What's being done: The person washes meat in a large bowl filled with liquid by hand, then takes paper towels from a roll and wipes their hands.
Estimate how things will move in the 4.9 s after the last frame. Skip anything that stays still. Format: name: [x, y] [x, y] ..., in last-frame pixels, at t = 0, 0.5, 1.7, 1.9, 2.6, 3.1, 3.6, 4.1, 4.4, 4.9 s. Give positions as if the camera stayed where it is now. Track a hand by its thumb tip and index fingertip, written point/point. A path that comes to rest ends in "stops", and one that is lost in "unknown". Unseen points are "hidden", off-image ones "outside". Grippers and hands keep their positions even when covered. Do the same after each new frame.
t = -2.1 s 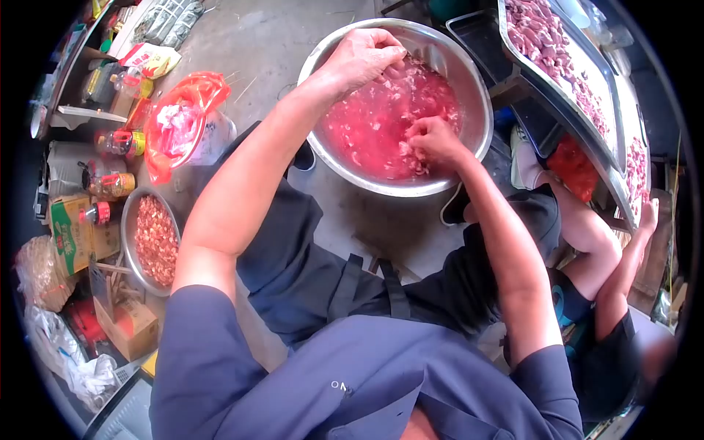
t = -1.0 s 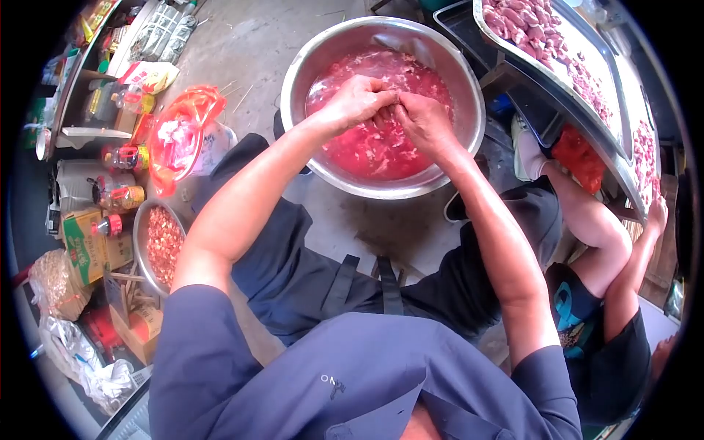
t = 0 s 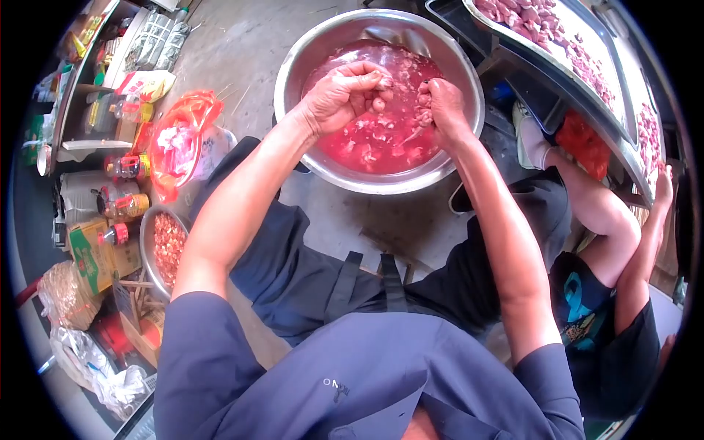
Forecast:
handful of raw meat pieces: [374, 97] [357, 111] [380, 113] [378, 113] [376, 110] [374, 97] [364, 114] [379, 115] [387, 112] [378, 102]
left hand: [377, 75]/[385, 76] [372, 95]/[373, 92] [386, 98]/[385, 99] [384, 93]/[381, 98] [386, 92]/[387, 95] [379, 81]/[386, 79] [372, 100]/[377, 95] [385, 96]/[378, 108] [387, 104]/[384, 103] [379, 93]/[379, 90]
right hand: [427, 85]/[415, 90] [406, 127]/[409, 120] [394, 103]/[395, 100] [379, 116]/[383, 112] [390, 102]/[390, 107] [414, 102]/[410, 110] [392, 138]/[387, 133] [392, 114]/[386, 119] [395, 103]/[387, 106] [387, 112]/[380, 105]

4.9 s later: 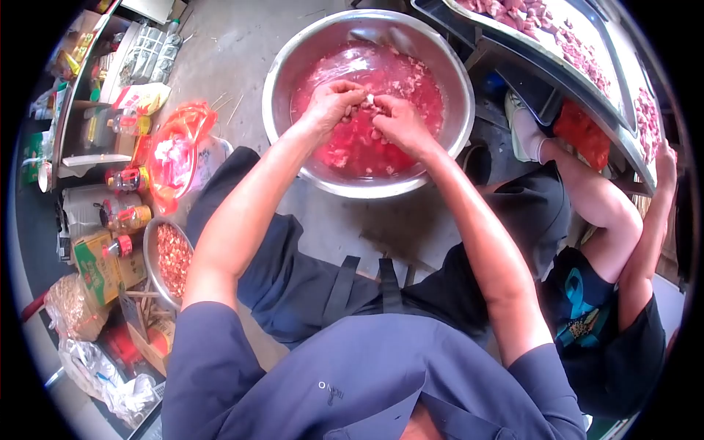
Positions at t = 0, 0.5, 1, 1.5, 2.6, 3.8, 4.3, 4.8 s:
handful of raw meat pieces: [364, 104] [357, 118] [357, 109] [353, 119] [369, 112] [360, 113] [348, 114] [351, 120]
left hand: [364, 95]/[365, 92] [372, 98]/[372, 101] [366, 88]/[367, 91] [362, 104]/[362, 99] [371, 101]/[369, 103] [367, 93]/[371, 90] [360, 101]/[358, 99] [364, 109]/[362, 111]
right hand: [373, 114]/[366, 107] [370, 113]/[372, 114] [397, 93]/[393, 101] [386, 126]/[384, 124] [382, 110]/[373, 102] [385, 97]/[378, 109] [391, 109]/[388, 110] [377, 140]/[378, 139]

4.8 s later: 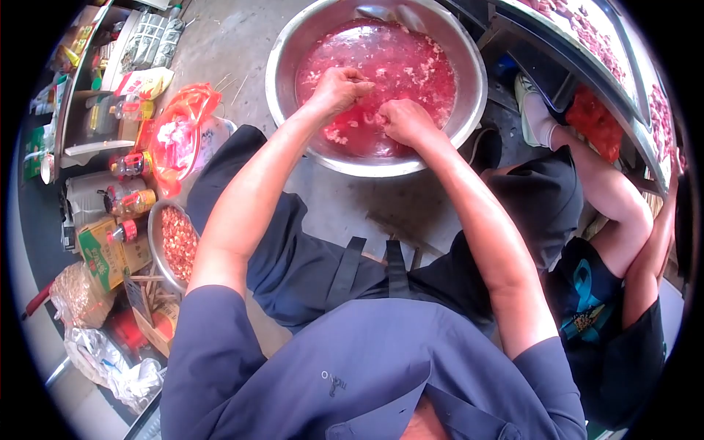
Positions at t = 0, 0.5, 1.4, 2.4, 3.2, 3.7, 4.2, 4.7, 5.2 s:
handful of raw meat pieces: [359, 97] [373, 92] [368, 95] [362, 86] [369, 93] [370, 98] [362, 84] outside hidden
left hand: [372, 85]/[370, 88] [370, 83]/[368, 86] [380, 78]/[378, 83] [369, 67]/[377, 69] [380, 79]/[377, 81] [375, 95]/[373, 95] [375, 67]/[372, 70] outside unknown
right hand: [386, 118]/[386, 117] [389, 90]/[385, 86] [380, 91]/[381, 90] [400, 71]/[390, 75] [383, 86]/[386, 90] [405, 70]/[396, 76] [410, 73]/[398, 78] [387, 83]/[387, 91] [389, 79]/[388, 85]

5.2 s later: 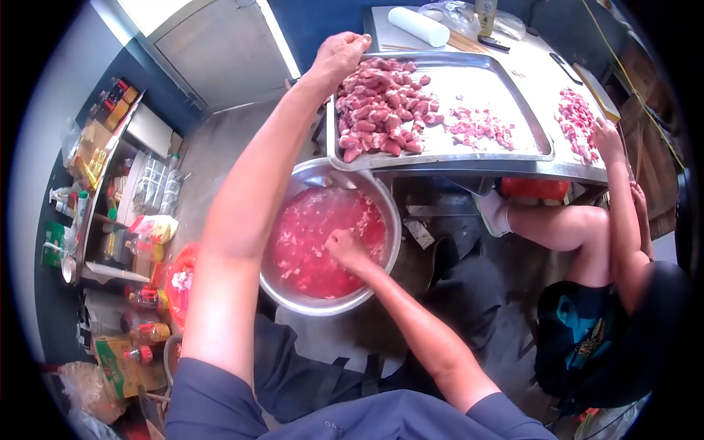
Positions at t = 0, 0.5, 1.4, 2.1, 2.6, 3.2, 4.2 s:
handful of raw meat pieces: hidden hidden hidden hidden hidden [325, 243] [311, 244]
left hand: [369, 37]/[368, 47] [287, 196]/[291, 191] [286, 210]/[290, 209] [284, 212]/[289, 209] [273, 212]/[276, 209] [288, 228]/[292, 225] [312, 232]/[315, 232]
right hand: [328, 240]/[331, 243] [333, 243]/[334, 250] [464, 106]/[461, 97] [386, 130]/[385, 118] [331, 226]/[334, 208] [325, 245]/[318, 243] [313, 242]/[317, 239]

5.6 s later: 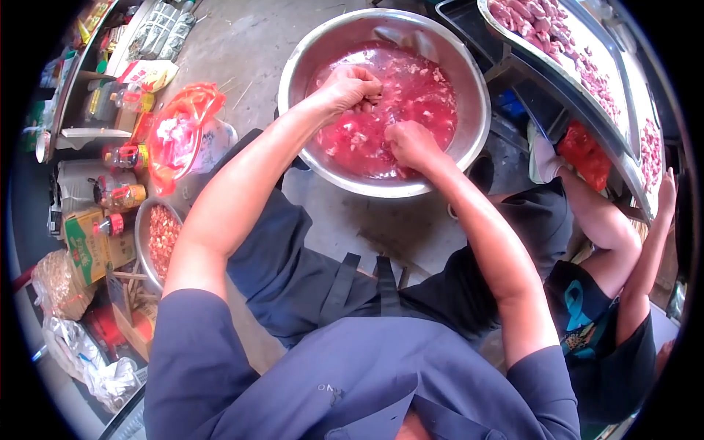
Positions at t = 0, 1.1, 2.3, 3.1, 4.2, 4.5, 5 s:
handful of raw meat pieces: [367, 102] [383, 100] [384, 97] [382, 101] [378, 116] [376, 115] [392, 124]
left hand: [383, 84]/[380, 88] [394, 82]/[389, 93] [393, 78]/[395, 82] [390, 84]/[389, 88] [389, 105]/[391, 105] [388, 99]/[390, 104] [405, 110]/[405, 116]
right hand: [391, 142]/[393, 137] [385, 101]/[388, 97] [414, 96]/[408, 112] [396, 102]/[396, 105] [411, 116]/[410, 114] [407, 116]/[404, 118] [414, 102]/[403, 98]

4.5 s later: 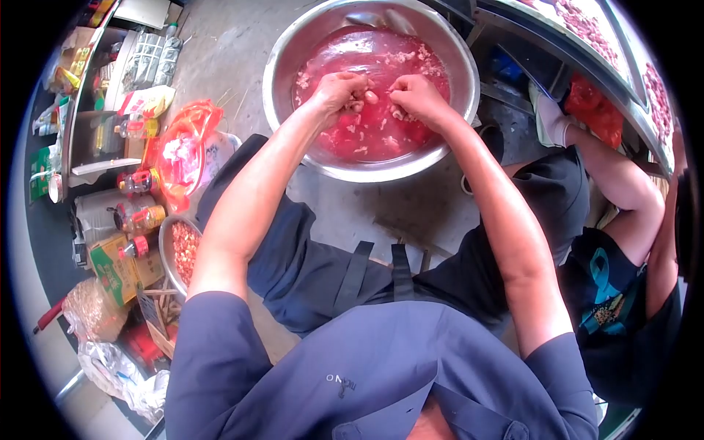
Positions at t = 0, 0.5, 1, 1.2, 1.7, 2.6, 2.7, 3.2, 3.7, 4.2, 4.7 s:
handful of raw meat pieces: [361, 100] [378, 106] [364, 97] [370, 95] [365, 93] [358, 93] [358, 97] [364, 104] [374, 97] [369, 100] [366, 100]
left hand: [369, 82]/[373, 86] [387, 89]/[390, 95] [370, 78]/[374, 82] [378, 77]/[382, 81] [373, 70]/[372, 81] [371, 73]/[368, 77] [371, 76]/[369, 79] [376, 89]/[376, 94] [381, 85]/[387, 93] [380, 85]/[381, 90] [373, 80]/[375, 82]
right hand: [393, 95]/[391, 98] [396, 80]/[385, 78] [378, 89]/[378, 84] [383, 84]/[382, 78] [377, 89]/[377, 86] [403, 118]/[402, 114] [402, 125]/[401, 122] [398, 119]/[395, 118] [390, 82]/[386, 79] [385, 94]/[385, 90] [381, 86]/[385, 91]

